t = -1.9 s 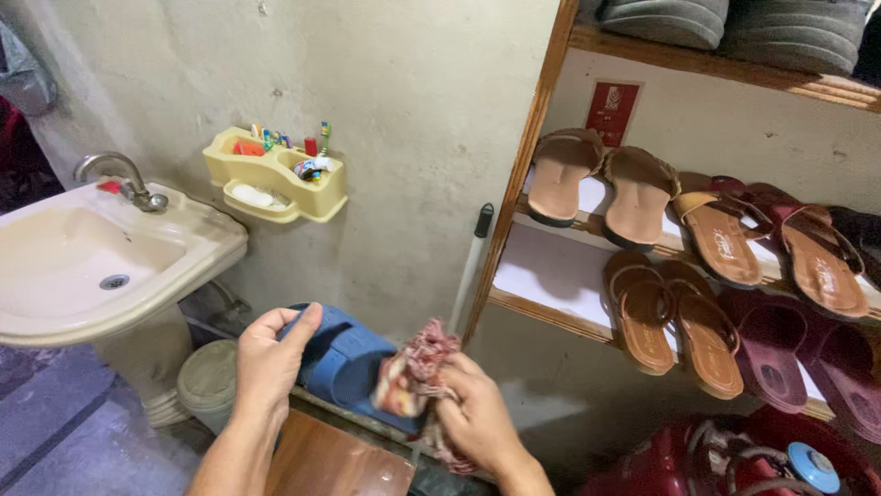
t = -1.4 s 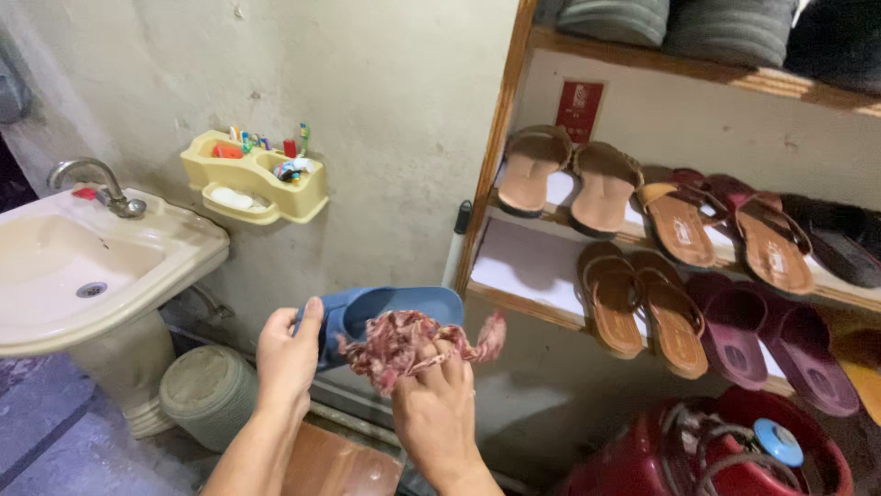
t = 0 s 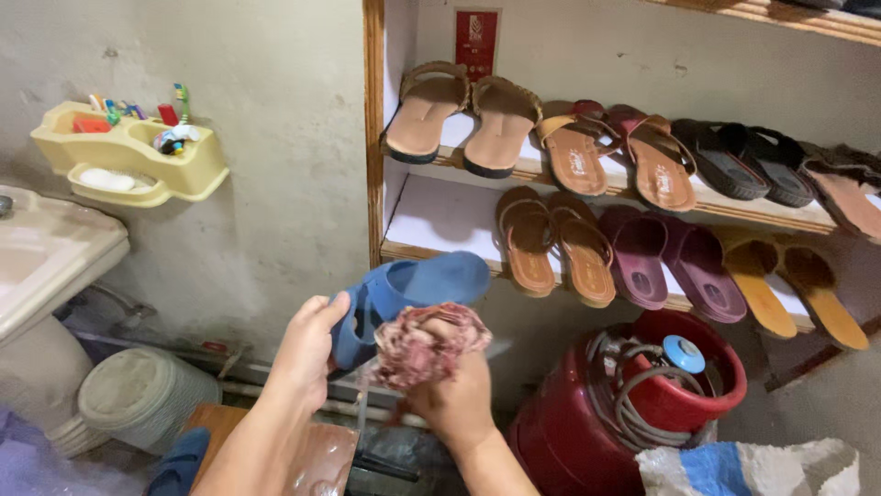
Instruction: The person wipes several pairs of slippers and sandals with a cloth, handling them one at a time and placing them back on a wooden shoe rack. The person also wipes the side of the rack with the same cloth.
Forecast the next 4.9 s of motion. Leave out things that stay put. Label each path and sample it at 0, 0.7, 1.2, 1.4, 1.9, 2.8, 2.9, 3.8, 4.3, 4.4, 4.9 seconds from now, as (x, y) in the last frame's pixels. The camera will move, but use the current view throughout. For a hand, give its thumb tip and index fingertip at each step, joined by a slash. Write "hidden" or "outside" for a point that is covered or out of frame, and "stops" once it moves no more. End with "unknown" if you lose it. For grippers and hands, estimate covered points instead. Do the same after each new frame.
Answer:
blue two-strap sandal: (399, 299) (419, 333) (484, 244) (484, 227) (473, 230) stops
blue two-strap sandal: (179, 464) (179, 464) (179, 464) (179, 464) (179, 464) (179, 464) (179, 464) (179, 464) (179, 464) (179, 464) (214, 434)
red and white patterned cloth: (427, 344) (500, 368) (495, 322) (498, 284) (485, 280) (394, 378) (355, 378) (144, 410) (204, 418) (215, 413) (233, 415)
left hand: (339, 303)/(346, 315) (388, 266)/(388, 276) (473, 287)/(459, 248) (478, 266)/(476, 242) (453, 276)/(458, 252) (396, 336)/(401, 339) (345, 329)/(352, 334) (124, 395)/(155, 389) (178, 436)/(186, 437) (177, 450)/(193, 448) (200, 436)/(210, 442)
right hand: (413, 369)/(418, 337) (478, 360)/(475, 354) (490, 297)/(477, 293) (482, 264)/(470, 266) (465, 267)/(472, 282) (381, 385)/(373, 360) (354, 375)/(342, 349) (120, 401)/(149, 368) (198, 407)/(214, 393) (208, 402)/(225, 388) (228, 402)/(244, 392)

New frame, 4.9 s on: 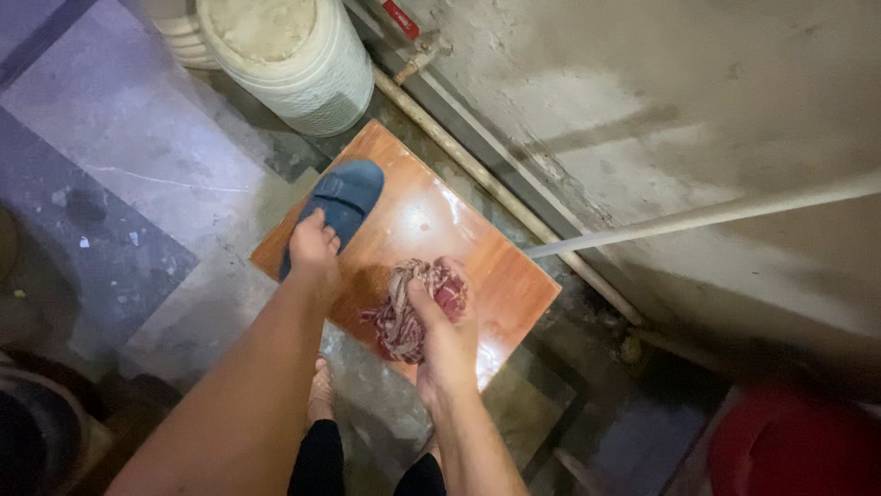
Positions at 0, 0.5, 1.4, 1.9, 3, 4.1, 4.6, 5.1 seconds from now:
blue two-strap sandal: (335, 212) (365, 268) hidden hidden hidden hidden hidden hidden
red and white patterned cloth: (417, 306) (464, 335) hidden hidden hidden hidden hidden hidden
left hand: (317, 211)/(325, 217) (313, 286)/(336, 275) unknown
right hand: (417, 283)/(440, 259) (427, 342)/(502, 269) unknown

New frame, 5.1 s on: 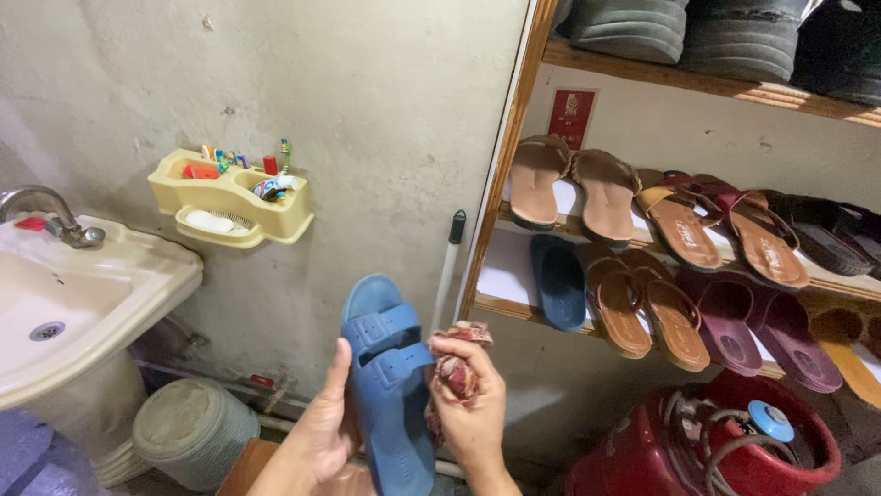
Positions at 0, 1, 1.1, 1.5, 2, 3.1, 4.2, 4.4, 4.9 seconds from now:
blue two-strap sandal: (390, 379) (326, 368) (330, 367) (343, 362) (391, 357) (305, 357) (355, 367) (351, 363) (414, 432)
red and white patterned cloth: (456, 372) (363, 410) (373, 408) (373, 377) (412, 345) (364, 426) (427, 400) (447, 404) (450, 330)
left hand: (343, 342)/(392, 355) (277, 334)/(338, 332) (277, 334)/(340, 333) (294, 333)/(364, 328) (353, 329)/(413, 336) (258, 327)/(314, 315) (295, 336)/(363, 321) (301, 332)/(361, 324) (421, 405)/(444, 375)
right hand: (431, 374)/(439, 343) (364, 453)/(366, 381) (394, 442)/(378, 379) (382, 423)/(376, 382) (408, 400)/(398, 381) (396, 460)/(380, 438) (400, 417)/(405, 387) (438, 427)/(439, 397) (462, 373)/(465, 331)

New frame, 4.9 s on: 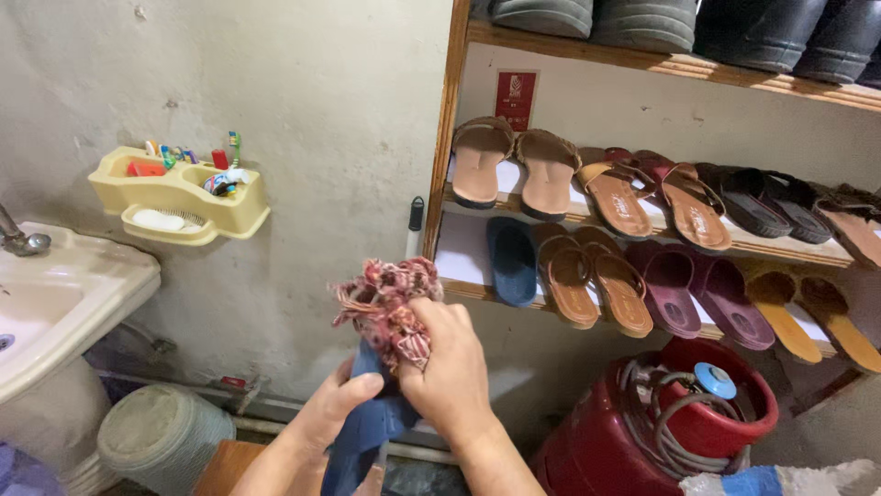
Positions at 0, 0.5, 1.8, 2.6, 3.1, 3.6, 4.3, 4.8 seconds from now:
blue two-strap sandal: (368, 411) (386, 405) (372, 338) (470, 318) (474, 251) (461, 242) (465, 244) (465, 248)
red and white patterned cloth: (391, 307) (412, 316) (434, 407) (507, 402) (476, 311) (468, 297) (512, 309) (496, 312)
left hand: (371, 384)/(398, 356) (397, 386)/(414, 355) (322, 299)/(375, 295) (442, 304)/(432, 285) (458, 313)/(455, 272) (438, 290)/(449, 277) (474, 300)/(475, 273) (472, 295)/(472, 282)
right hand: (404, 347)/(406, 308) (428, 342)/(411, 311) (435, 416)/(422, 395) (497, 393)/(514, 372) (476, 294)/(489, 285) (464, 279)/(482, 278) (499, 317)/(526, 285) (491, 316)/(510, 283)

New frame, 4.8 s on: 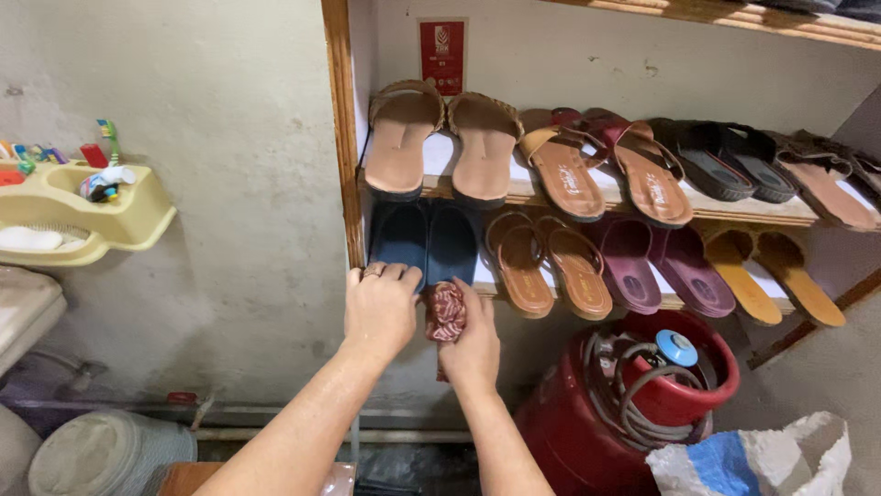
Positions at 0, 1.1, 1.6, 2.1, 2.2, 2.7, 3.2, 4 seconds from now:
red and white patterned cloth: (445, 314) (576, 328) (587, 337) (568, 378) (555, 373) (391, 363) (384, 380) (110, 475)
left hand: (415, 296)/(414, 281) (532, 353)/(552, 321) (541, 346)/(555, 310) (550, 370)/(553, 345) (540, 364)/(538, 337) (373, 332)/(366, 321) (364, 347)/(372, 339) (65, 453)/(148, 420)
right hand: (439, 319)/(458, 278) (567, 332)/(601, 302) (576, 341)/(611, 301) (572, 354)/(566, 342) (559, 356)/(547, 339) (452, 385)/(450, 340) (408, 422)/(402, 359) outside/(112, 444)

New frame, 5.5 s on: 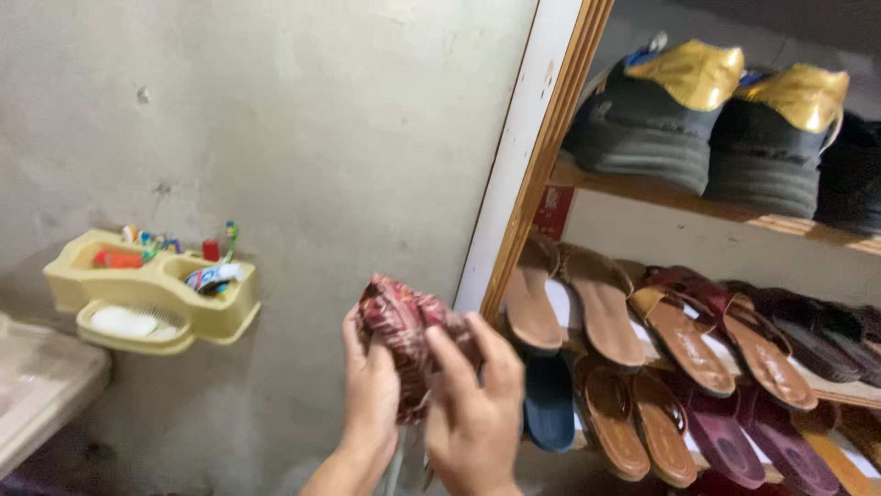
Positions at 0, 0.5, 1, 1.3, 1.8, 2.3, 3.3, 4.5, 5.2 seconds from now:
red and white patterned cloth: (406, 338) (455, 170) (495, 1) (466, 3) outside outside outside outside (475, 19)
left hand: (381, 321)/(377, 298) (484, 192)/(494, 159) (515, 54)/outside (523, 35)/outside outside outside outside outside (481, 37)/outside
right hand: (442, 375)/(439, 330) (420, 203)/(422, 149) (428, 54)/(416, 0) (389, 32)/outside outside outside outside outside outside

